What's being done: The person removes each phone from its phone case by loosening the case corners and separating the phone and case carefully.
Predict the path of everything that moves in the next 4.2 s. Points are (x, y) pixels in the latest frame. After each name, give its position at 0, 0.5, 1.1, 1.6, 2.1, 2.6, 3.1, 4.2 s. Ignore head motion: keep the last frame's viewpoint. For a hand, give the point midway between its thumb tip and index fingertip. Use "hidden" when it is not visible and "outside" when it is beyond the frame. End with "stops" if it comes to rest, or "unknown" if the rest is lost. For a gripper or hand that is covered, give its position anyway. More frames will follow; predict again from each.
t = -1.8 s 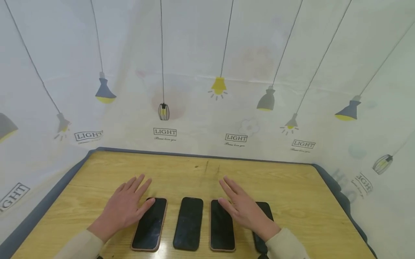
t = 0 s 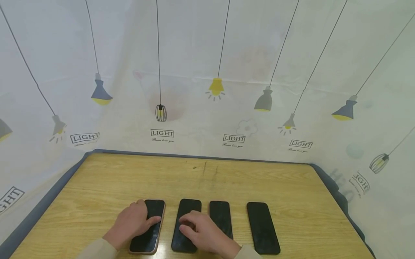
black-screen smartphone with bluish edge: (148, 227) (150, 225) (161, 215) (181, 207) (189, 209) (193, 204) (194, 204) (189, 198)
pink phone case: (148, 228) (150, 226) (161, 216) (181, 208) (189, 209) (193, 205) (194, 205) (189, 198)
left hand: (154, 208) (155, 209) (162, 198) (177, 191) (184, 194) (188, 200) (187, 204) (182, 197)
right hand: (181, 219) (182, 215) (190, 202) (198, 186) (200, 185) (205, 180) (206, 179) (203, 176)

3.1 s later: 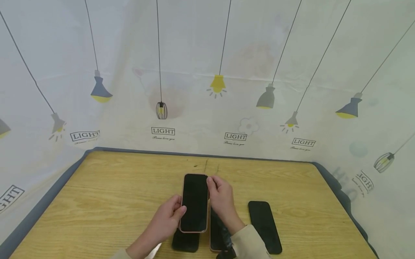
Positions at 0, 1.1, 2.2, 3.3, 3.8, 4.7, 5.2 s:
black-screen smartphone with bluish edge: (195, 203) (190, 197) (181, 181) stops
pink phone case: (195, 204) (190, 198) (181, 183) (181, 183) (181, 183) (180, 184) (168, 186)
left hand: (188, 203) (183, 196) (174, 184) (176, 184) (175, 185) stops
right hand: (207, 178) (204, 175) (192, 193) (193, 192) (197, 196) (192, 202) (192, 198)

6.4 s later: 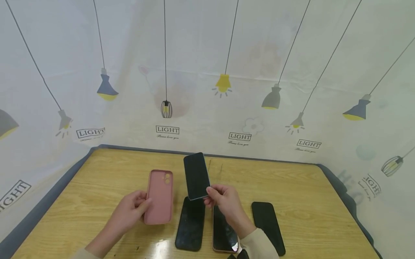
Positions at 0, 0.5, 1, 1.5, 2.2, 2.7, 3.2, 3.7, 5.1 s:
black-screen smartphone with bluish edge: (197, 176) (199, 172) (198, 172) (195, 172) (190, 174) (187, 175) (184, 174) stops
pink phone case: (160, 197) (155, 207) (155, 211) (157, 214) (158, 217) stops
left hand: (156, 197) (152, 205) (152, 210) (154, 213) stops
right hand: (206, 187) (207, 182) (205, 180) (201, 180) (195, 182) (192, 184) (190, 183) (190, 184) (201, 187)

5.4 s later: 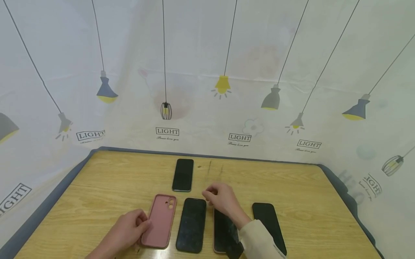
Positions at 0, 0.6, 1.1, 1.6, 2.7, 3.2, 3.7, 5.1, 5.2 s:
black-screen smartphone with silver edge: (191, 225) (191, 225) (191, 225) (191, 225) (195, 224) (199, 221) (198, 214) (201, 204) (201, 204)
black phone case: (191, 227) (191, 227) (191, 227) (191, 227) (195, 225) (199, 223) (198, 215) (201, 205) (201, 205)
left hand: (153, 218) (164, 215) (186, 215) (191, 218) (194, 223) (195, 216) (195, 212) (198, 204) (199, 204)
right hand: (205, 190) (212, 189) (216, 195) (217, 201) (217, 201) (218, 198) (216, 190) (214, 181) (215, 181)

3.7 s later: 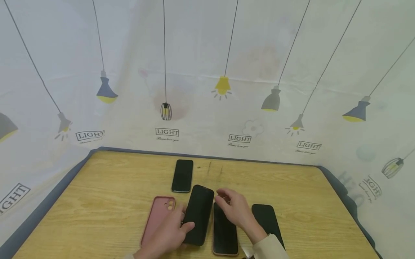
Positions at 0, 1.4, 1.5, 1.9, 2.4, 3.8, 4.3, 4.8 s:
black-screen smartphone with silver edge: (198, 215) (200, 205) (200, 205) (202, 205) (203, 205) (190, 188) stops
black phone case: (198, 217) (200, 207) (200, 206) (202, 206) (203, 206) (190, 190) stops
left hand: (195, 213) (198, 205) (198, 205) (198, 204) (198, 204) (187, 189) stops
right hand: (215, 191) (214, 182) (214, 182) (216, 179) (212, 182) (201, 200) stops

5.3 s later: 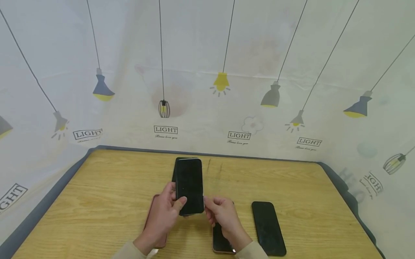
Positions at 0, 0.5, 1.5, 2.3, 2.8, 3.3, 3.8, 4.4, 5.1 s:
black-screen smartphone with silver edge: (190, 186) (191, 187) (192, 188) (193, 188) (194, 188) (197, 188) (202, 184) (208, 176) (211, 169)
black phone case: (190, 188) (191, 188) (191, 189) (182, 193) (180, 194) (181, 195) (183, 195) (183, 201) (184, 205)
left hand: (188, 188) (189, 188) (188, 188) (186, 192) (185, 195) (183, 196) (180, 196) (177, 203) (180, 207)
right hand: (205, 199) (205, 199) (202, 206) (203, 202) (205, 199) (208, 200) (212, 195) (217, 187) (219, 180)

